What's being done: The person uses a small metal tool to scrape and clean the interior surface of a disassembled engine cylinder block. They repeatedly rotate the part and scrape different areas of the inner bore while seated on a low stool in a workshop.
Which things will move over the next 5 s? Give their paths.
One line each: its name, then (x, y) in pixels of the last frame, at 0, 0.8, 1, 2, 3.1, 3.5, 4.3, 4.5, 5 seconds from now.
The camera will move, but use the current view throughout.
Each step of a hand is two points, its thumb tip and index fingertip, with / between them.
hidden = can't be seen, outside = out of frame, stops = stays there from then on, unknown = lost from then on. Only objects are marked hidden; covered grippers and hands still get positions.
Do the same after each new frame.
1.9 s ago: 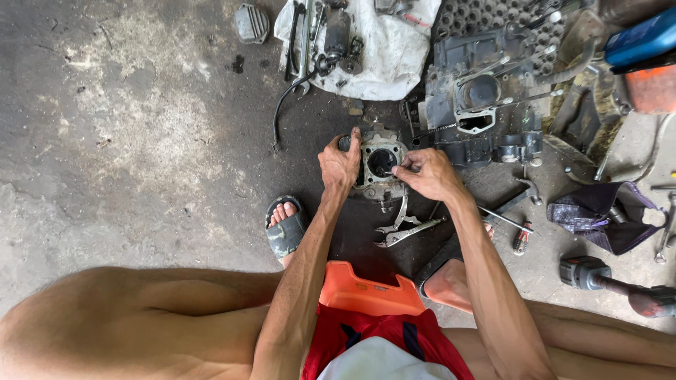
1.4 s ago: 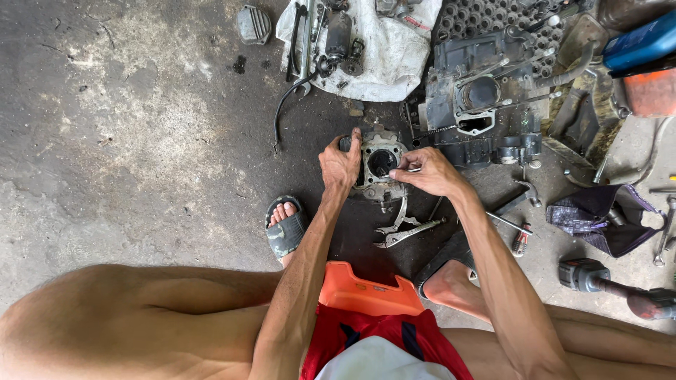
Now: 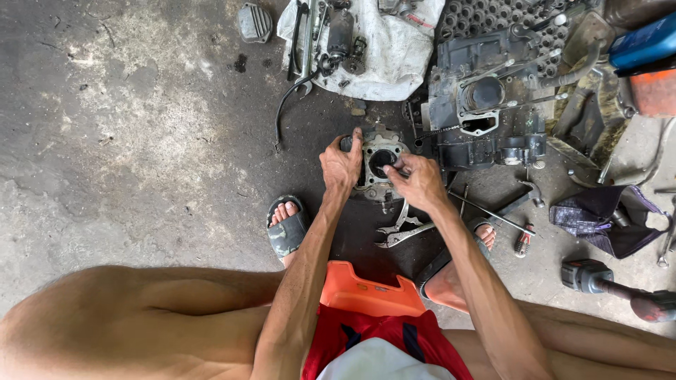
right hand: (390, 170)/(391, 173) (390, 170)/(392, 175) (390, 169)/(392, 174) (398, 174)/(403, 176) (404, 179)/(410, 179) (398, 172)/(404, 175) (400, 172)/(406, 174) (397, 174)/(405, 174) (395, 174)/(404, 174)

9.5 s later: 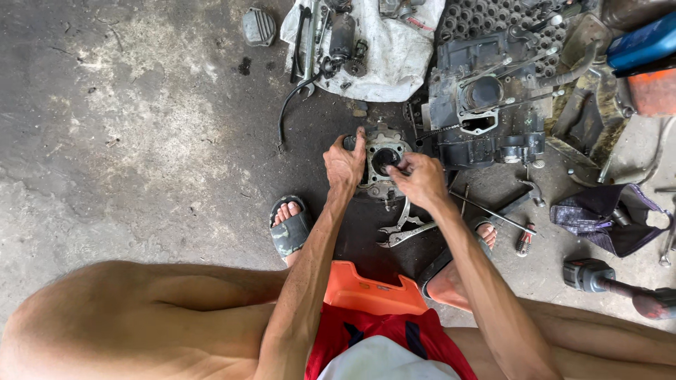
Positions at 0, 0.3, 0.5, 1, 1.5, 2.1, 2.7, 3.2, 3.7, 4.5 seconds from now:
right hand: (392, 170)/(398, 175) (392, 168)/(396, 168) stops

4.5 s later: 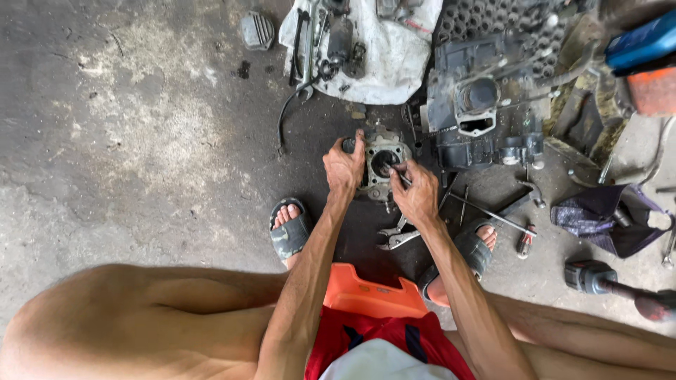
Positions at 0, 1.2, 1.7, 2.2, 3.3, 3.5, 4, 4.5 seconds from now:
small metal scraping tool: (399, 174) (402, 173) (399, 170) (406, 170) stops
right hand: (391, 172)/(394, 170) (394, 178)/(394, 177) (395, 176)/(394, 174) (403, 175)/(399, 177) (407, 174)/(403, 168) (411, 174)/(407, 170) (414, 172)/(410, 168) (406, 173)/(404, 167)

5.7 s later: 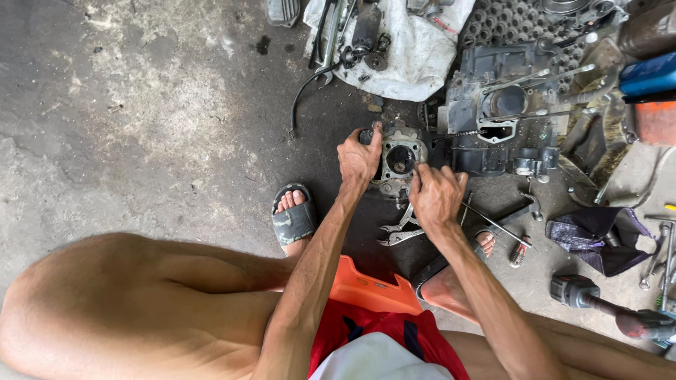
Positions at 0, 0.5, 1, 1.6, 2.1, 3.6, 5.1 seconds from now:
right hand: (418, 177)/(419, 172) (416, 174)/(416, 173) (413, 168)/(415, 167) (412, 170)/(412, 168) (412, 161)/(412, 160) (405, 167)/(403, 164) (408, 168)/(407, 163)

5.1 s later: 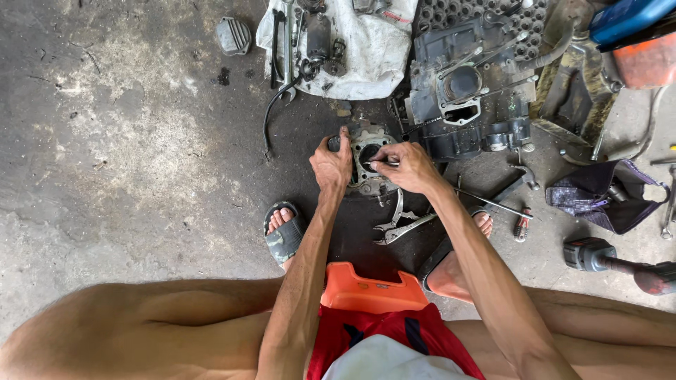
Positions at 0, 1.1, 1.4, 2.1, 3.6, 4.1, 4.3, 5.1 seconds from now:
small metal scraping tool: (383, 161) (388, 165) (387, 164) (387, 166) (380, 163) (400, 159) (396, 150) (396, 134)
right hand: (376, 168)/(375, 164) (380, 169)/(381, 169) (378, 170)/(379, 169) (383, 170)/(382, 171) (375, 163)/(374, 161) (396, 164)/(396, 161) (396, 155)/(397, 155) (391, 145)/(393, 137)

